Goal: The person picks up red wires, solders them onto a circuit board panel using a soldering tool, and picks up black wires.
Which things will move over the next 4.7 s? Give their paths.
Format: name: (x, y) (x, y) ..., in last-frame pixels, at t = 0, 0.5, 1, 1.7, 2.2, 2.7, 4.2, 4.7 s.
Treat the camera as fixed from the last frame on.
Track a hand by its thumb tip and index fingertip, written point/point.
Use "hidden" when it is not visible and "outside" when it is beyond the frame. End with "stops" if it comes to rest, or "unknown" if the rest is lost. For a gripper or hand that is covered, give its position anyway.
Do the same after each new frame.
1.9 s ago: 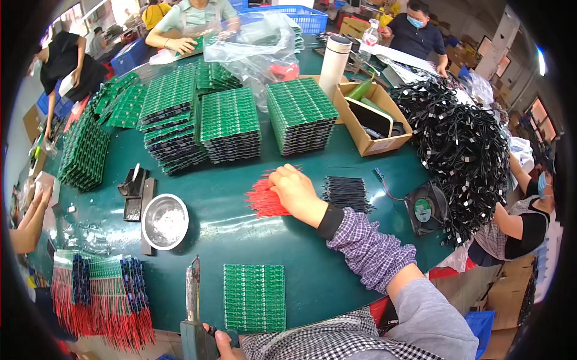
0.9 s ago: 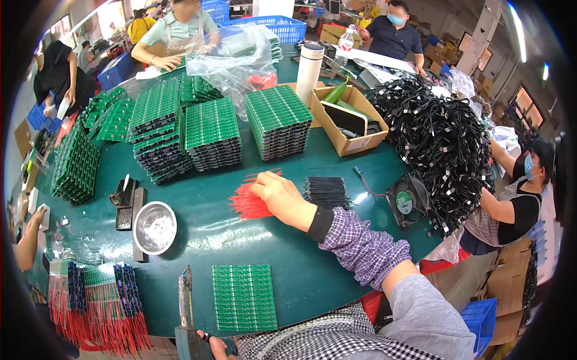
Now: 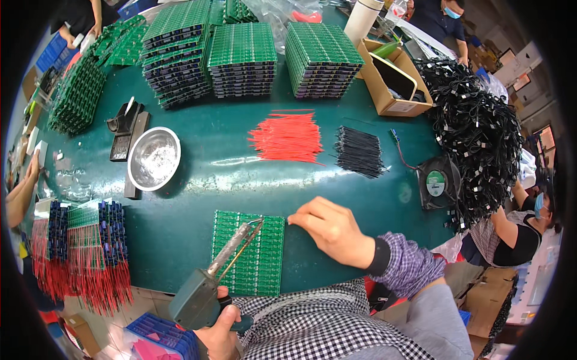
soldering gun with dark green body: (200, 290) (230, 296) (235, 293) (237, 296) (231, 296) (232, 296) (229, 308) (228, 311)
left hand: (228, 308)/(200, 283) (250, 303)/(235, 294) (254, 301)/(239, 291) (247, 303)/(230, 293) (254, 302)/(239, 292) (253, 302)/(238, 291) (238, 311)/(221, 303) (238, 314)/(218, 305)

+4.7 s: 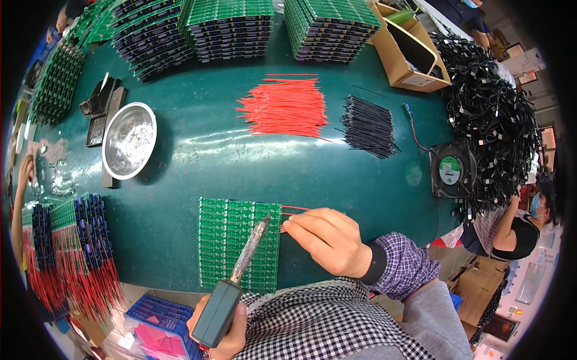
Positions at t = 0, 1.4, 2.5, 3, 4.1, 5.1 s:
left hand: (232, 306)/(211, 297) (232, 308)/(212, 300) (241, 311)/(224, 302) (232, 313)/(214, 305) (243, 314)/(222, 305) (237, 317)/(220, 310)
right hand: (299, 235)/(292, 221) (297, 232)/(290, 220) (294, 239)/(288, 227) (294, 238)/(288, 227) (296, 245)/(289, 233) (294, 253)/(289, 241)

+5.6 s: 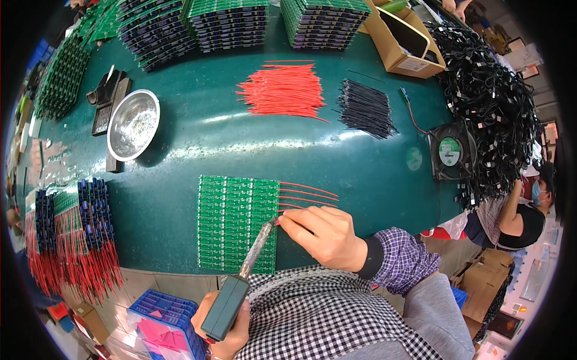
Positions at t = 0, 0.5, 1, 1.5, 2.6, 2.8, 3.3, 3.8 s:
soldering gun with dark green body: (230, 298) (215, 302) (109, 224) (207, 304) (230, 303) (225, 305) (225, 306) (232, 302)
left hand: (243, 303)/(218, 295) (223, 304)/(203, 294) (131, 226)/(117, 222) (226, 311)/(201, 295) (246, 306)/(234, 302) (236, 308)/(224, 303) (237, 310)/(222, 303) (245, 308)/(235, 300)

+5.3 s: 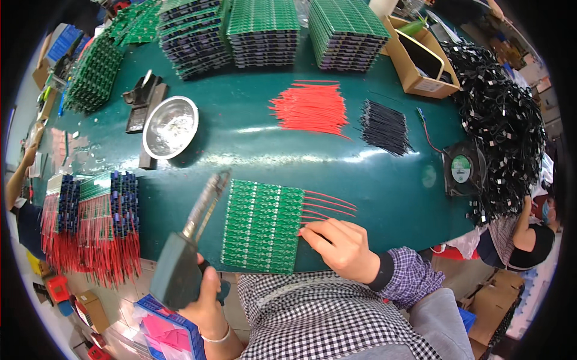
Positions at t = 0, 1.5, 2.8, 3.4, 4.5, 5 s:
soldering gun with dark green body: (179, 261) (236, 302) (223, 287) (236, 295) (232, 300) (236, 304)
left hand: (207, 271)/(181, 253) (253, 309)/(240, 299) (239, 298)/(223, 282) (250, 306)/(240, 298) (250, 309)/(238, 301) (251, 312)/(241, 305)

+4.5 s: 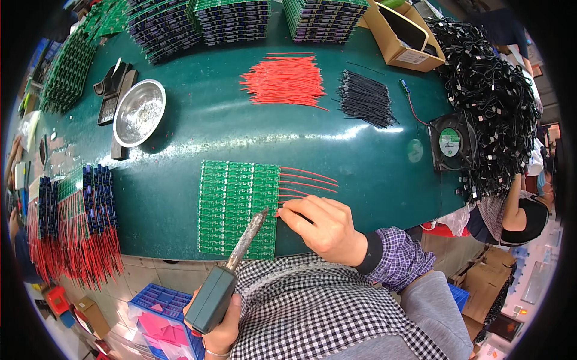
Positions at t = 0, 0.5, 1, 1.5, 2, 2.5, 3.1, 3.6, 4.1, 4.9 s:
soldering gun with dark green body: (215, 290) (220, 294) (225, 291) (222, 295) (219, 297) (223, 298) (226, 295) (222, 299) (221, 300) (227, 298)
left hand: (235, 298)/(222, 290) (237, 302)/(225, 295) (238, 299)/(229, 293) (238, 302)/(228, 296) (237, 303)/(226, 297) (237, 306)/(227, 298) (238, 303)/(230, 297) (237, 307)/(227, 299) (236, 307)/(225, 300) (240, 307)/(231, 300)
right hand: (292, 222)/(286, 211) (290, 231)/(284, 220) (292, 230)/(285, 218) (293, 231)/(285, 217) (291, 230)/(284, 218) (293, 237)/(285, 225) (292, 235)/(286, 224) (293, 235)/(285, 224) (291, 243)/(284, 232) (290, 240)/(285, 231)

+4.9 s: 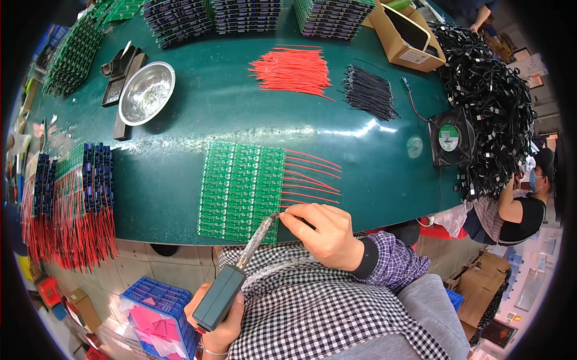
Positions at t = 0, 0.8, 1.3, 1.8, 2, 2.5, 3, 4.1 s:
soldering gun with dark green body: (225, 288) (218, 295) (222, 294) (225, 293) (222, 295) (219, 298) (219, 299) (225, 300)
right hand: (292, 227)/(288, 217) (294, 231)/(288, 222) (294, 232)/(287, 223) (294, 232)/(286, 222) (294, 232)/(286, 222) (294, 231)/(286, 221) (296, 240)/(286, 230) (294, 236)/(285, 228)

